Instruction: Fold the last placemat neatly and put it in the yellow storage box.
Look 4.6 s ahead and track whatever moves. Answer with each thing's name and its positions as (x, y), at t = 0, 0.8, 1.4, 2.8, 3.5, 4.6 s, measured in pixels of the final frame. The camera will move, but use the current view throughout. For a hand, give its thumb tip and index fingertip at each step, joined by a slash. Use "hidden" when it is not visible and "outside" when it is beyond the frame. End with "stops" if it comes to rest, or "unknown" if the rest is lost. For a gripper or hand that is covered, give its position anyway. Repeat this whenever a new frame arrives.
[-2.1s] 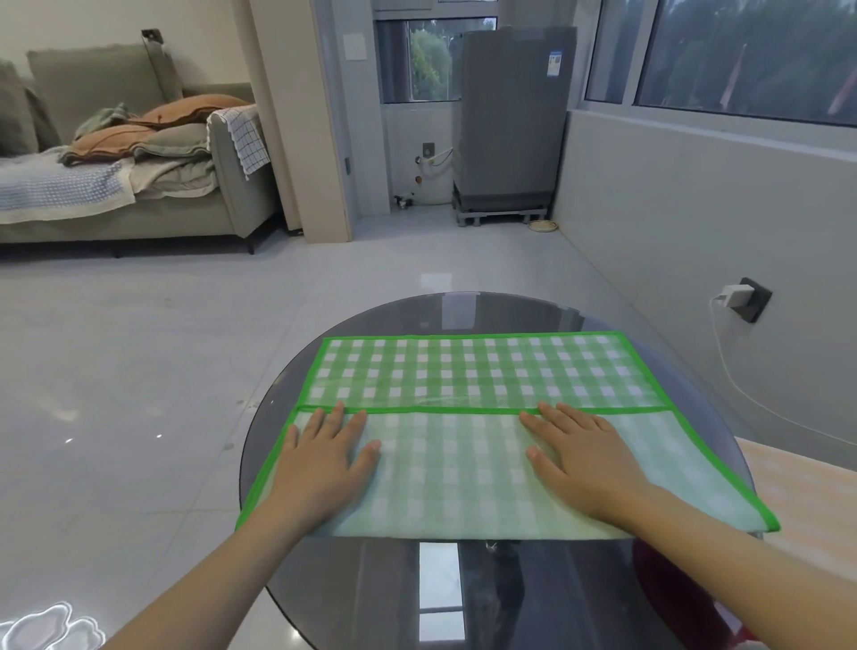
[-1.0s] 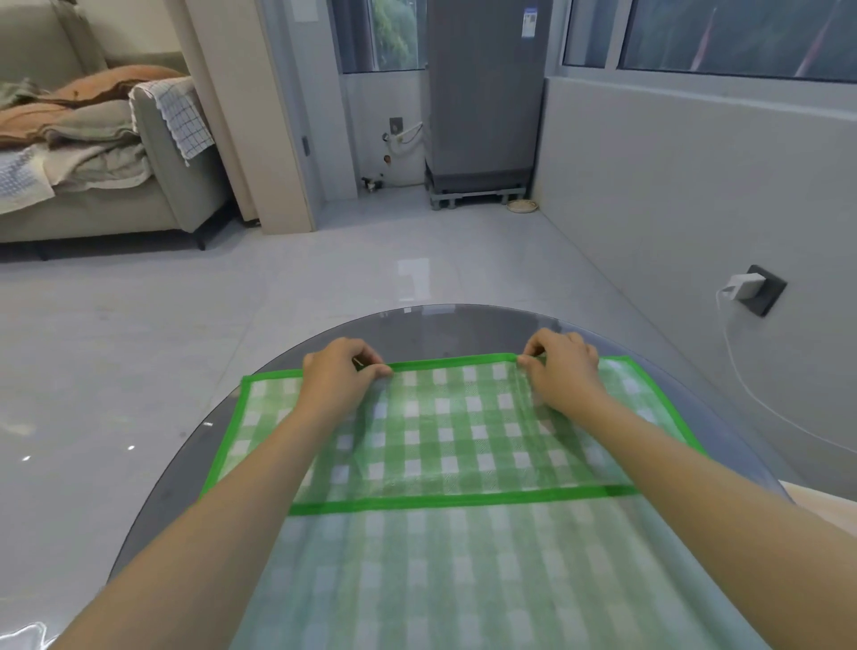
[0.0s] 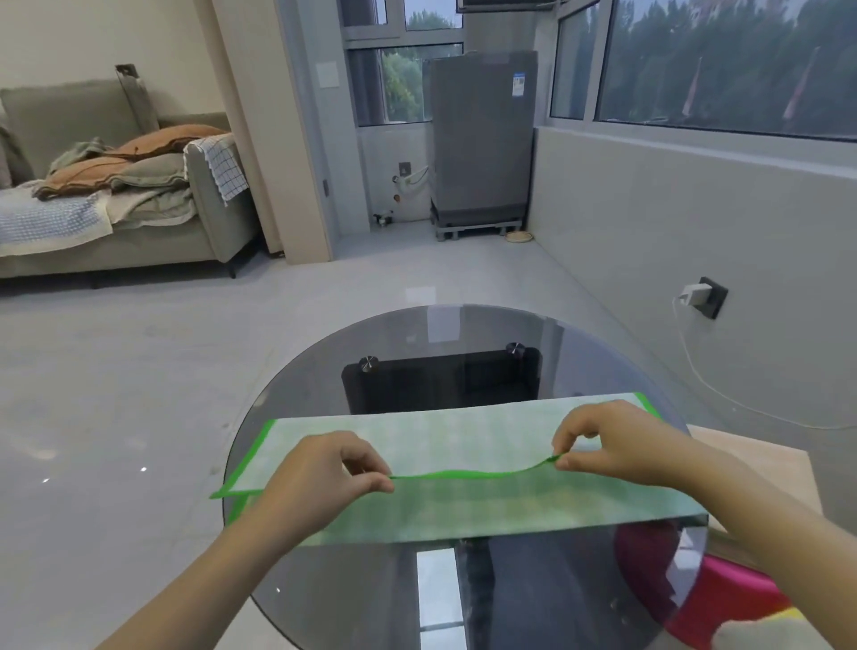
green checked placemat: (462, 462) (450, 475) (453, 470) (463, 465) (463, 465) (445, 465)
left hand: (396, 486)/(387, 485) (415, 526)/(392, 529) (457, 451)/(453, 411) (453, 444)/(447, 404) (325, 452)/(316, 415) (296, 406)/(287, 393)
right hand: (550, 463)/(556, 463) (547, 522)/(541, 500) (516, 485)/(521, 476) (472, 421)/(466, 388) (450, 439)/(454, 399) (372, 521)/(378, 435)

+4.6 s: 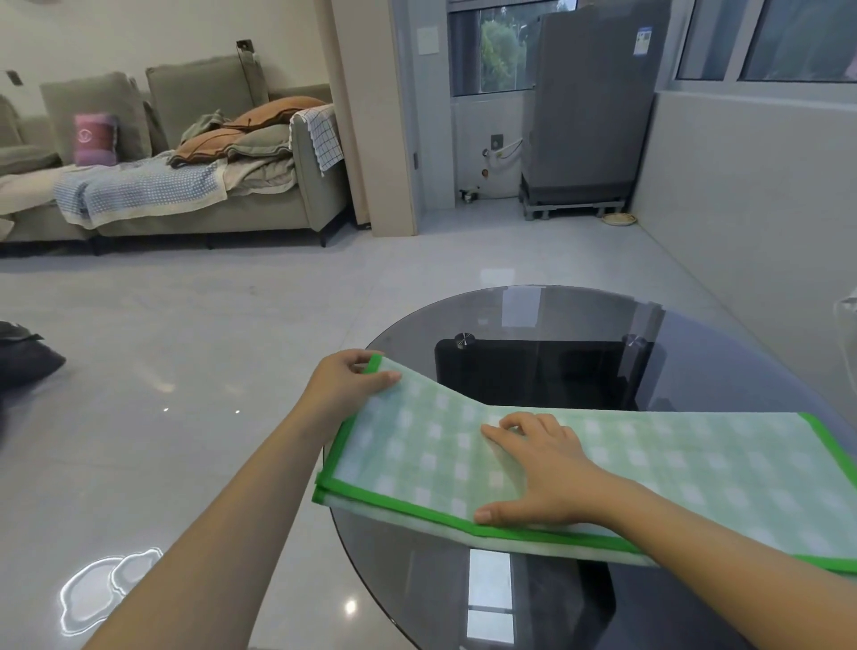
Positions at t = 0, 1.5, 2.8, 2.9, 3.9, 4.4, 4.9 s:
green checked placemat: (583, 469) (705, 488) (682, 465) (682, 466) (667, 459) (669, 450) (678, 456)
left hand: (399, 377)/(388, 361) (639, 411)/(600, 402) (660, 496)/(626, 426) (657, 496)/(626, 424) (596, 397)/(590, 396) (602, 380)/(599, 396) (569, 368)/(605, 409)
right hand: (473, 510)/(479, 419) (639, 497)/(651, 460) (683, 492)/(661, 460) (665, 476)/(655, 459) (748, 442)/(759, 440) (745, 429)/(757, 435) (774, 409)/(749, 429)

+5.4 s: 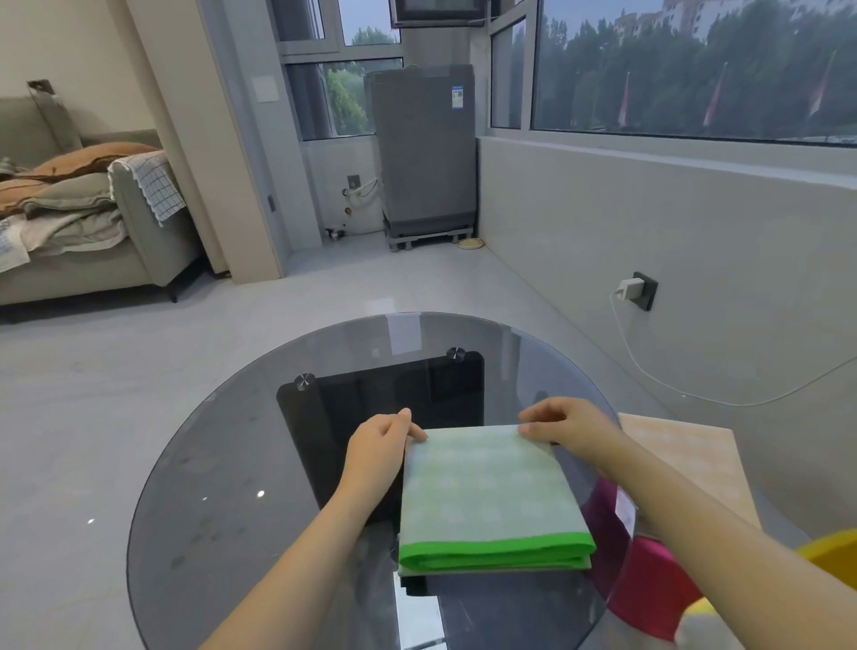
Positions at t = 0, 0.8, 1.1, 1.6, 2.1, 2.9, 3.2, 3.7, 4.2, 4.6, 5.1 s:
green checked placemat: (489, 496) (487, 498) (487, 498) (486, 498) (510, 490) (774, 430) (753, 389) (686, 456) (676, 464) (674, 469) (669, 477)
stack of folded peach placemats: (694, 469) (694, 469) (694, 469) (694, 469) (694, 469) (694, 469) (694, 469) (694, 469) (694, 469) (694, 469) (702, 505)
left hand: (404, 408)/(426, 441) (480, 475)/(464, 423) (445, 457)/(423, 418) (432, 447)/(425, 418) (454, 410)/(442, 415) (711, 390)/(706, 384) (692, 387)/(697, 366) (654, 480)/(647, 454) (645, 483)/(636, 463) (642, 479)/(632, 471) (636, 471)/(622, 458)
right hand: (518, 431)/(519, 421) (492, 461)/(488, 422) (515, 452)/(523, 412) (515, 445)/(520, 423) (547, 417)/(557, 414) (829, 413)/(832, 408) (802, 404)/(803, 393) (729, 496)/(731, 470) (733, 509)/(736, 477) (723, 507)/(733, 486) (716, 487)/(722, 474)

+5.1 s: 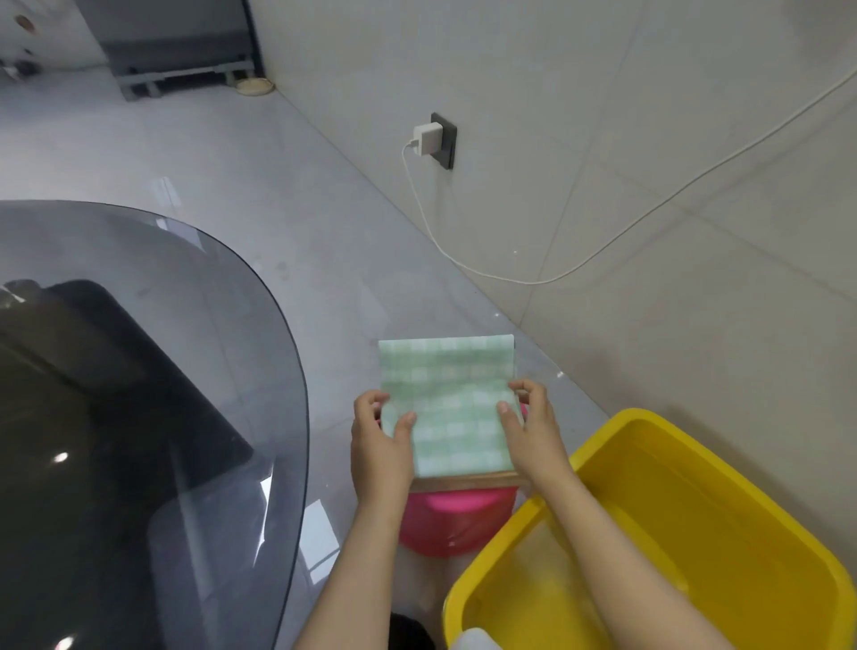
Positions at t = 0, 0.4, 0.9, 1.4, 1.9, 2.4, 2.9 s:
green checked placemat: (450, 405) (448, 404) (434, 418) (467, 392) (690, 487) (655, 578) (595, 588)
stack of folded peach placemats: (463, 480) (458, 482) (449, 502) (498, 509) outside outside outside
left hand: (409, 410)/(389, 399) (403, 404)/(374, 374) (390, 419)/(361, 386) (420, 395)/(384, 346) (646, 466)/(635, 399) (652, 615)/(670, 518) (586, 622)/(592, 532)
right hand: (500, 405)/(508, 385) (501, 402)/(514, 380) (491, 414)/(499, 395) (525, 393)/(521, 372) (773, 532)/(777, 500) (647, 613)/(734, 594) (587, 613)/(668, 586)

